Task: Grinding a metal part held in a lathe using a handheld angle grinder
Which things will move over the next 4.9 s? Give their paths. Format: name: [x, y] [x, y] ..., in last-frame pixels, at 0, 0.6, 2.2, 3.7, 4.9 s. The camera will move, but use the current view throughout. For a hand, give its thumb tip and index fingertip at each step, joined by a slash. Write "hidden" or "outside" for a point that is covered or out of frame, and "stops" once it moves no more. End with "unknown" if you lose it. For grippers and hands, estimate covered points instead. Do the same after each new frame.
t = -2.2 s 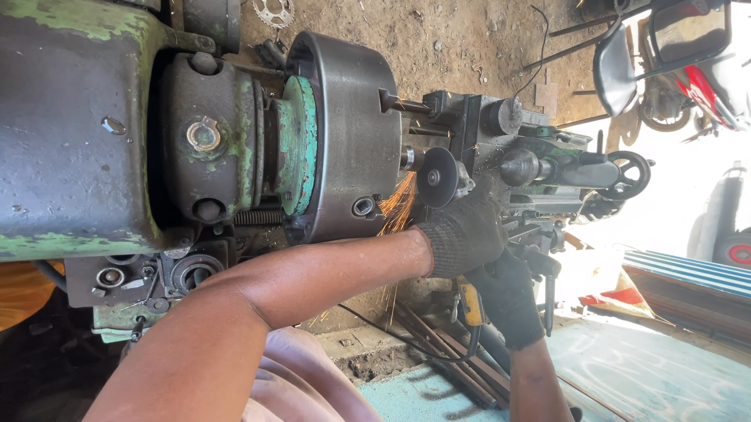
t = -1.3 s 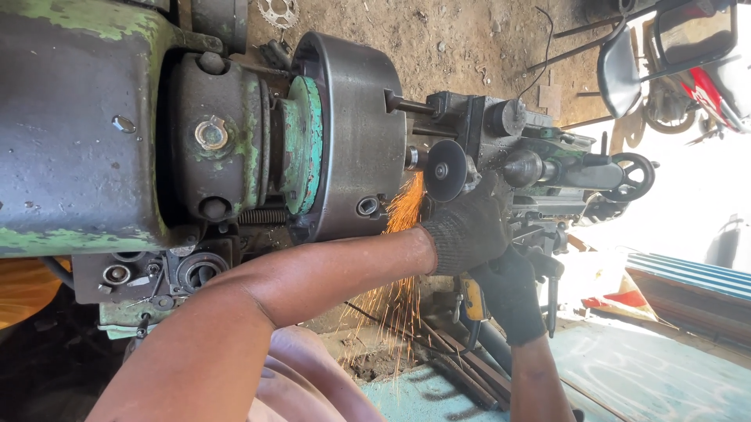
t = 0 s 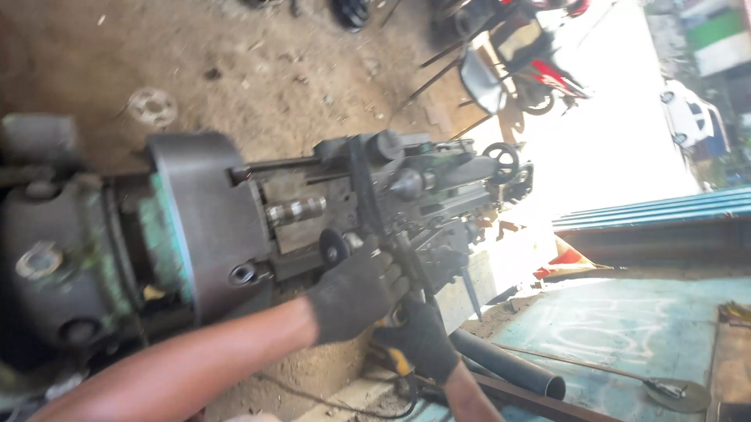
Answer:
yellow angle grinder: [345, 249] [391, 275] [353, 219] [343, 224] [345, 221]
round steel lathe chuck: [215, 225] [226, 247] [227, 198] stops
left hand: [377, 314]/[393, 283] [291, 202]/[262, 189] [404, 248]/[381, 241] [360, 239]/[370, 247] [376, 239]/[380, 244]
right hand: [380, 332]/[392, 317] [397, 353]/[409, 302] [373, 298]/[383, 276] [367, 289]/[374, 280] [372, 290]/[378, 287]

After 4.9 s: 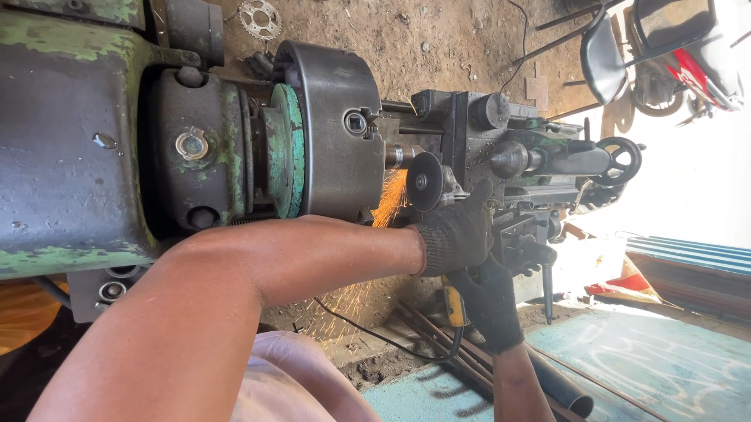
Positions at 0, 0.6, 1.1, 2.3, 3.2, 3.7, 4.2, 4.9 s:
left hand: [465, 215]/[466, 221] [451, 209]/[466, 218] [454, 208]/[467, 216] [458, 213]/[462, 219] [464, 214]/[462, 216] [452, 215]/[461, 215] [454, 222]/[451, 228] [461, 212]/[454, 195]
right hand: [450, 265]/[453, 264] [448, 249]/[462, 251] [454, 246]/[468, 243] [450, 256]/[460, 249] [455, 259]/[461, 263] [455, 262]/[459, 259] [455, 262]/[462, 263] [457, 259]/[471, 265]

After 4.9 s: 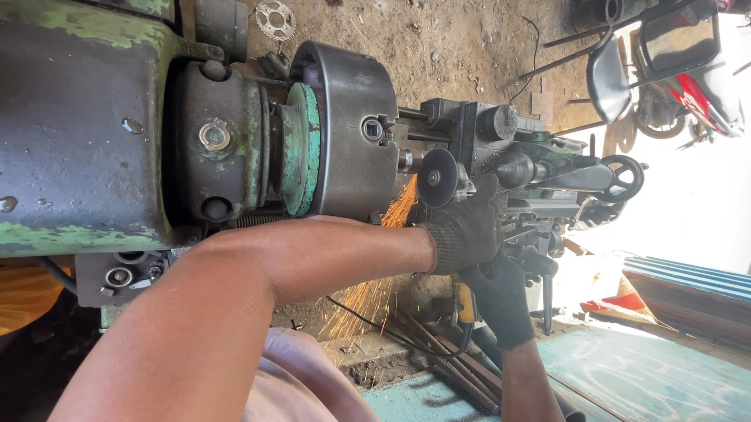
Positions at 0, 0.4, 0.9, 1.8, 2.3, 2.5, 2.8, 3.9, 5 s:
left hand: [469, 216]/[463, 199] [467, 222]/[460, 217] [467, 221]/[460, 225] [476, 213]/[465, 206] [458, 223]/[460, 229] [457, 224]/[460, 232] [467, 212]/[460, 219] [484, 215]/[465, 212] [467, 216]/[473, 215]
right hand: [462, 263]/[475, 270] [461, 263]/[476, 272] [460, 261]/[480, 276] [462, 259]/[471, 272] [458, 258]/[460, 261] [459, 259]/[461, 262] [461, 256]/[470, 267] [459, 259]/[459, 250] [461, 252]/[466, 261]

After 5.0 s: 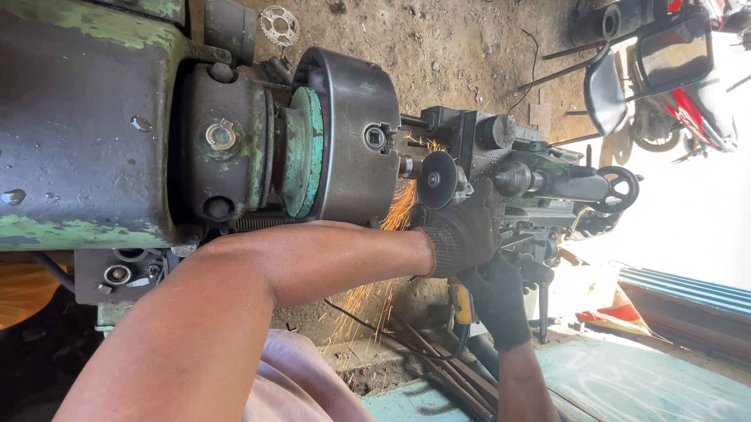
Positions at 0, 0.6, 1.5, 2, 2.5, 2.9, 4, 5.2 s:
yellow angle grinder: [449, 185] [448, 187] [450, 185] [450, 185] [442, 194] [437, 231] [466, 240] [446, 198]
round steel lathe chuck: [354, 141] [354, 141] [354, 141] [354, 141] [354, 141] [354, 141] [350, 160] [352, 139]
left hand: [466, 226]/[472, 225] [462, 218]/[464, 226] [461, 221]/[464, 224] [470, 220]/[464, 219] [447, 230]/[460, 238] [457, 273]/[465, 264] [446, 248]/[415, 196] [472, 253]/[462, 246]
right hand: [460, 261]/[465, 270] [458, 267]/[471, 277] [459, 260]/[467, 274] [459, 260]/[469, 274] [440, 264]/[455, 260] [436, 308]/[443, 315] [445, 321]/[460, 283] [448, 278]/[468, 247]

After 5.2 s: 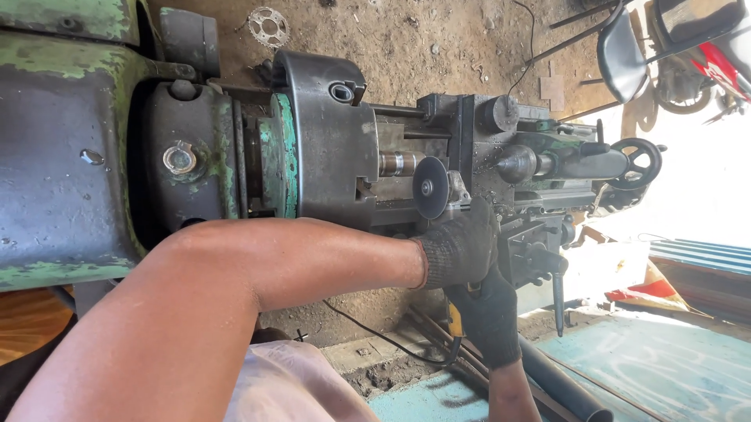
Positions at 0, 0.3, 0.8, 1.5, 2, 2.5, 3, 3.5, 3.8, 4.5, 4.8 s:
left hand: [477, 248]/[466, 242] [456, 230]/[462, 236] [452, 226]/[457, 239] [459, 231]/[473, 235] [468, 243]/[468, 239] [469, 249]/[462, 246] [475, 241]/[474, 235] [470, 234]/[472, 234] [471, 240]/[469, 234] [467, 230]/[466, 233] [469, 236]/[472, 232]
right hand: [447, 280]/[469, 245] [446, 281]/[458, 263] [450, 277]/[462, 286] [450, 273]/[457, 261] [446, 276]/[455, 262] [446, 278]/[453, 271] [451, 270]/[459, 249] [449, 274]/[454, 258] [448, 274]/[453, 259] [450, 267]/[457, 245] [450, 269]/[456, 247]

